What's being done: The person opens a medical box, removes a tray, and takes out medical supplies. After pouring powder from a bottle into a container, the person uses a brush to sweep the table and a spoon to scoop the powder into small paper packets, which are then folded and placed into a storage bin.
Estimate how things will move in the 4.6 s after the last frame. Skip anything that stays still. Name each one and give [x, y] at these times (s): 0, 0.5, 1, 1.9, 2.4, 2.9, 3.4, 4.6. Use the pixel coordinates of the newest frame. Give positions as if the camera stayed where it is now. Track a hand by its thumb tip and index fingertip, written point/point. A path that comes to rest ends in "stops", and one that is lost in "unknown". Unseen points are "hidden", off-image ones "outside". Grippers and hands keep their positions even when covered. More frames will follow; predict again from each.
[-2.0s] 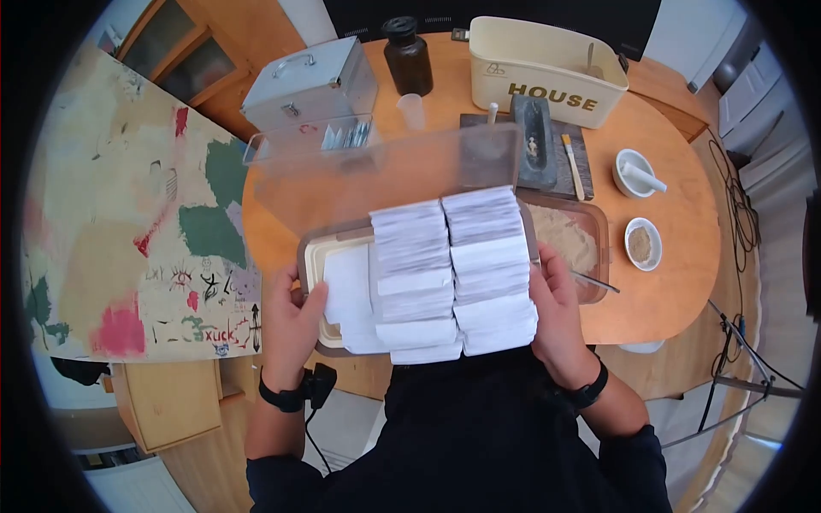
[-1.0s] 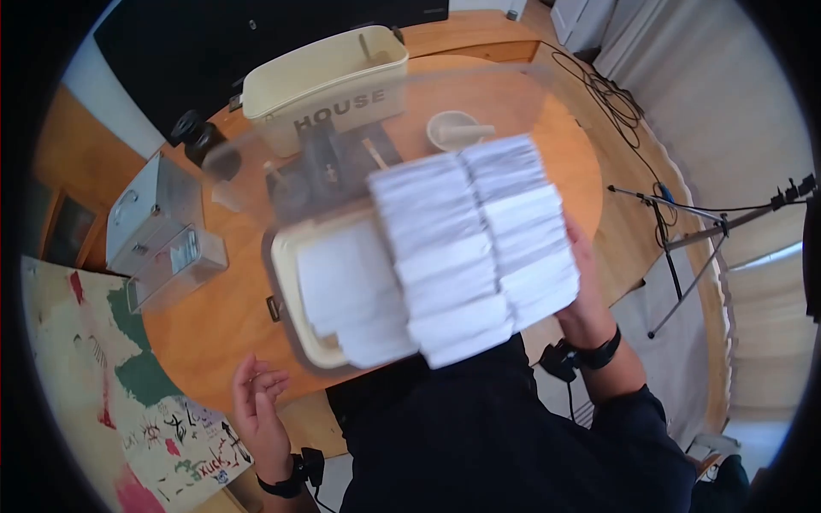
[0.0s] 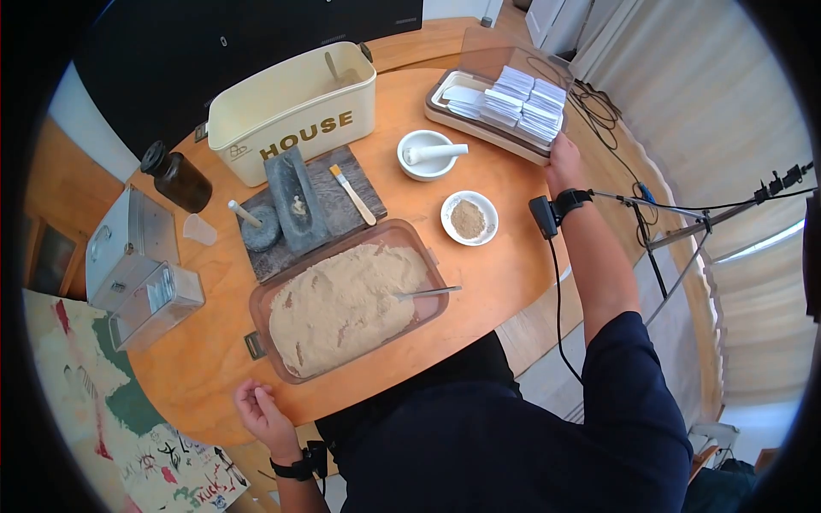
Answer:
lidded plastic box of white paper packets: [498, 113] [488, 114] [488, 110] [480, 112] [492, 131] [499, 139] stops
clear plastic storage bin: [156, 305] [156, 305] [156, 305] [169, 363] [200, 407] [239, 403] [286, 336] [642, 167]
left hand: [256, 390]/[252, 380] [263, 391]/[257, 382] [184, 356]/[183, 350] [149, 385]/[150, 383] [164, 426]/[172, 426] [186, 422]/[195, 423] [256, 359]/[275, 361] [479, 288]/[482, 252]
right hand: [557, 126]/[546, 128] [538, 139]/[541, 143] [568, 145]/[569, 152] [526, 157]/[524, 147] [541, 184]/[542, 169] [506, 237]/[508, 209] [394, 370]/[364, 318] [674, 228]/[697, 192]

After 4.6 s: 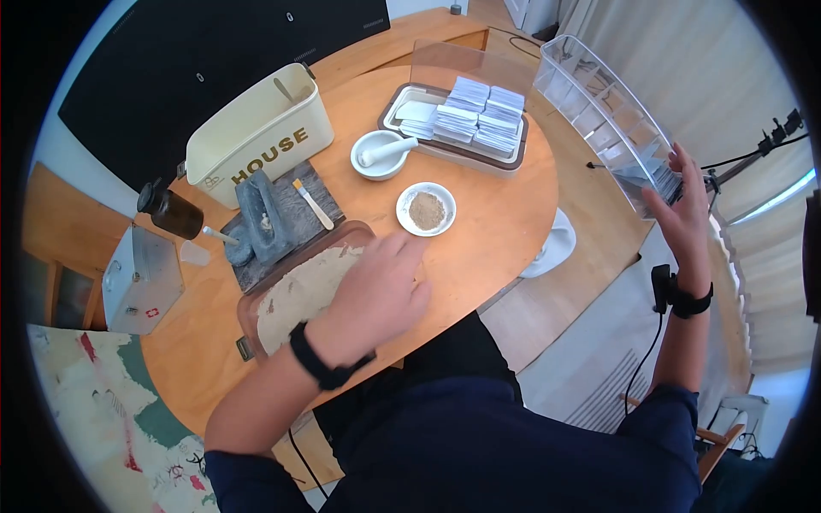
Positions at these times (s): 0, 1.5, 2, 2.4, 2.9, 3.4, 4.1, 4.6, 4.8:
clear plastic storage bin: [608, 126] [570, 164] [586, 156] [618, 132] [554, 70] [484, 86] [468, 87] [454, 83] [454, 83]
small white bowl of powder: [425, 209] [425, 217] [397, 215] stops
left hand: [419, 280]/[420, 243] [431, 233]/[422, 204] [467, 184]/[470, 160] [466, 184]/[470, 165] [468, 220]/[466, 203] [414, 365]/[421, 325] [385, 370]/[380, 335] [258, 409]/[257, 406] [250, 408]/[247, 404]
right hand: [653, 188]/[674, 142] [624, 230]/[648, 170] [637, 222]/[661, 167] [666, 194]/[691, 152] [593, 90]/[606, 58] [521, 91]/[524, 63] [515, 71]/[513, 74] [398, 43]/[401, 29] [324, 52]/[335, 49]

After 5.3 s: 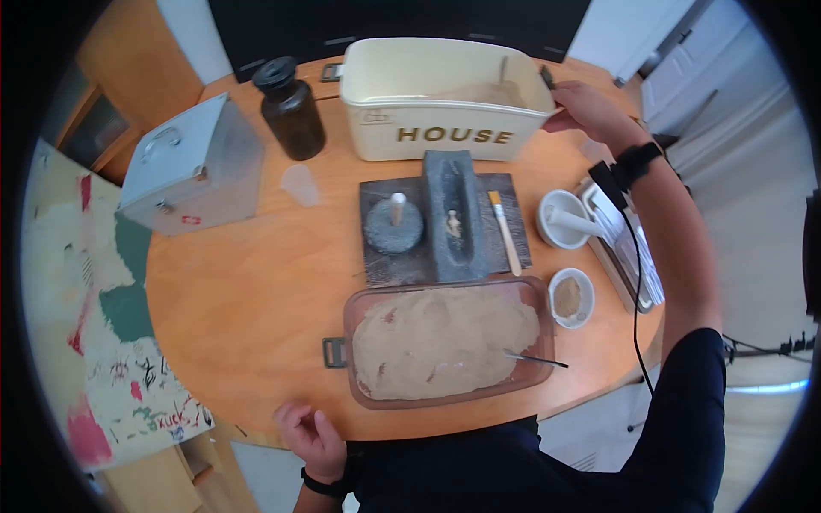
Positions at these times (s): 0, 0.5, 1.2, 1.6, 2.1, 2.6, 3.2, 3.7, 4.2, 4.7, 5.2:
clear plastic storage bin: [595, 156] [607, 145] [573, 127] [588, 141] stops
single white paper packet: hidden hidden hidden hidden hidden hidden hidden hidden hidden [639, 180] [482, 406]
left hand: [316, 415]/[306, 407] [315, 415]/[302, 407] [316, 410]/[304, 401] [328, 405]/[315, 391] [254, 285]/[261, 278] [273, 266]/[281, 265] [288, 265]/[295, 259] [286, 267]/[293, 265] [285, 270]/[290, 266] [284, 269]/[291, 266] [475, 429]/[504, 386]
right hand: [548, 93]/[537, 98] [617, 159]/[618, 140] [574, 105]/[574, 69] [623, 310]/[621, 317] [590, 341]/[581, 359] [579, 341]/[570, 352] [586, 342]/[579, 347] [635, 219]/[634, 216] [604, 199]/[606, 196] [655, 176]/[655, 182] [493, 369]/[468, 376]

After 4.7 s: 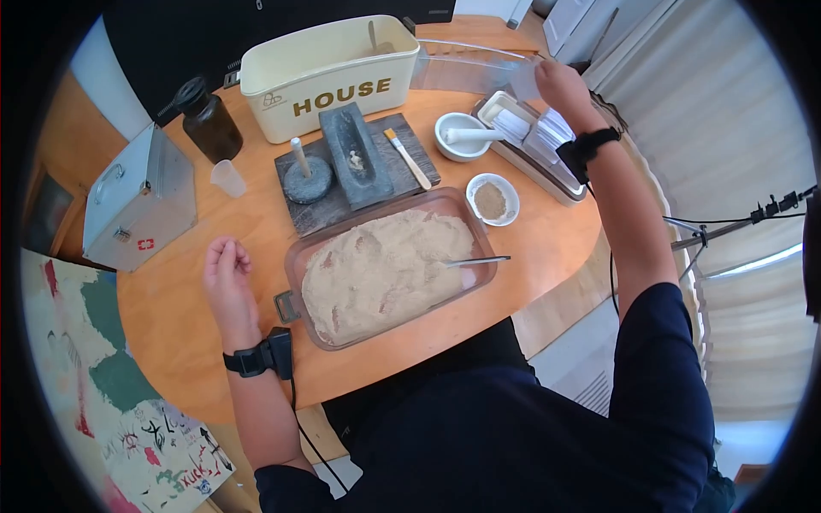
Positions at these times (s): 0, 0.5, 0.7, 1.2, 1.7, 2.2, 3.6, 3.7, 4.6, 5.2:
single white paper packet: [525, 82] [420, 296] [402, 305] [411, 323] [377, 317] [363, 300] [378, 286] [379, 285] [381, 282] [373, 263]
metal spoon: [477, 260] [477, 260] [477, 260] [477, 260] [477, 260] [451, 254] [480, 255] [470, 268] [454, 247] [468, 252]
left hand: [226, 244]/[231, 240] [425, 324]/[423, 256] [402, 321]/[397, 259] [412, 336]/[400, 288] [384, 333]/[363, 294] [371, 317]/[347, 281] [386, 309]/[363, 266] [385, 308]/[364, 268] [393, 301]/[367, 260] [402, 276]/[356, 244]
right hand: [537, 73]/[542, 80] [417, 256]/[400, 275] [403, 279]/[392, 297] [415, 308]/[415, 313] [509, 254]/[515, 251] [481, 246]/[479, 243] [511, 242]/[507, 241] [493, 258]/[488, 257] [497, 251]/[494, 246] [500, 243]/[507, 232]

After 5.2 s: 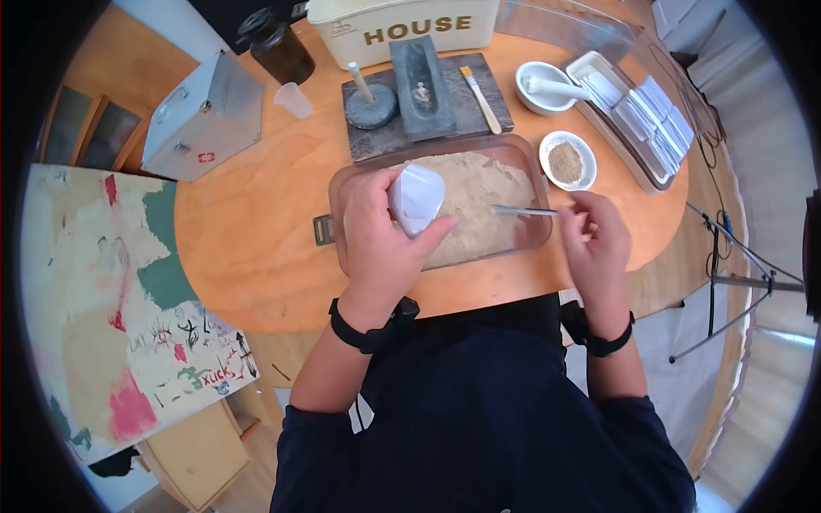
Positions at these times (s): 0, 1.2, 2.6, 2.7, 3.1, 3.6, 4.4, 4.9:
single white paper packet: [416, 199] [454, 228] [249, 156] [248, 155] [241, 148] stops
left hand: [446, 219]/[400, 175] [430, 204]/[437, 198] [237, 147]/[243, 140] [234, 148]/[241, 141] [229, 144]/[230, 137] [261, 143]/[225, 151] [288, 148]/[296, 151] [268, 165]/[273, 169]
right hand: [562, 209]/[572, 199] [473, 202]/[469, 200] [549, 235]/[548, 236] [553, 241]/[550, 243] [546, 249]/[543, 251] [550, 245]/[546, 247] [553, 247]/[553, 265] [560, 235]/[554, 259]

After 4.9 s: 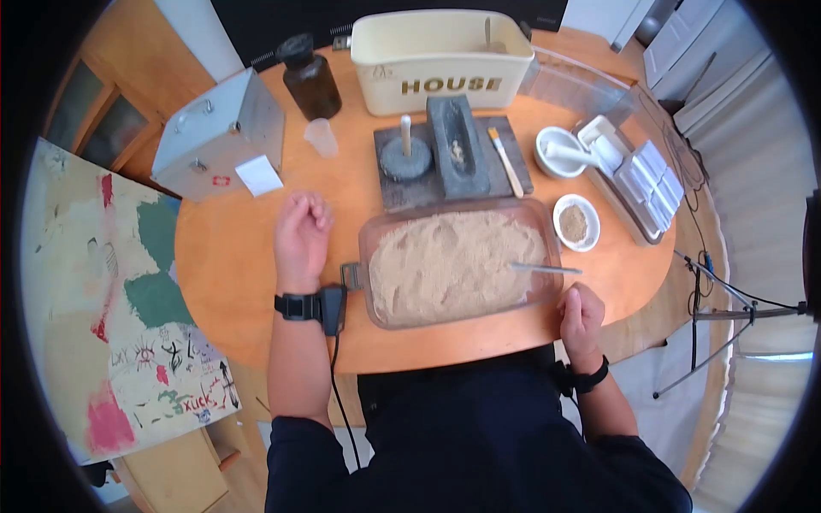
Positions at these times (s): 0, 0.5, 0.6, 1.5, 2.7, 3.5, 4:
clear plastic storage bin: [577, 86] [577, 86] [577, 86] [577, 86] [567, 82] [588, 47] [649, 43]
left hand: [303, 204]/[307, 209] [305, 201]/[310, 205] [302, 201]/[306, 205] [306, 202]/[307, 200] [298, 200]/[304, 207] [302, 204]/[307, 208] [277, 174]/[251, 179]
right hand: [570, 289]/[563, 310] [566, 284]/[559, 307] [565, 286]/[561, 308] [563, 281]/[555, 303] [591, 92]/[577, 52] [612, 58]/[594, 24] [684, 56]/[667, 18]

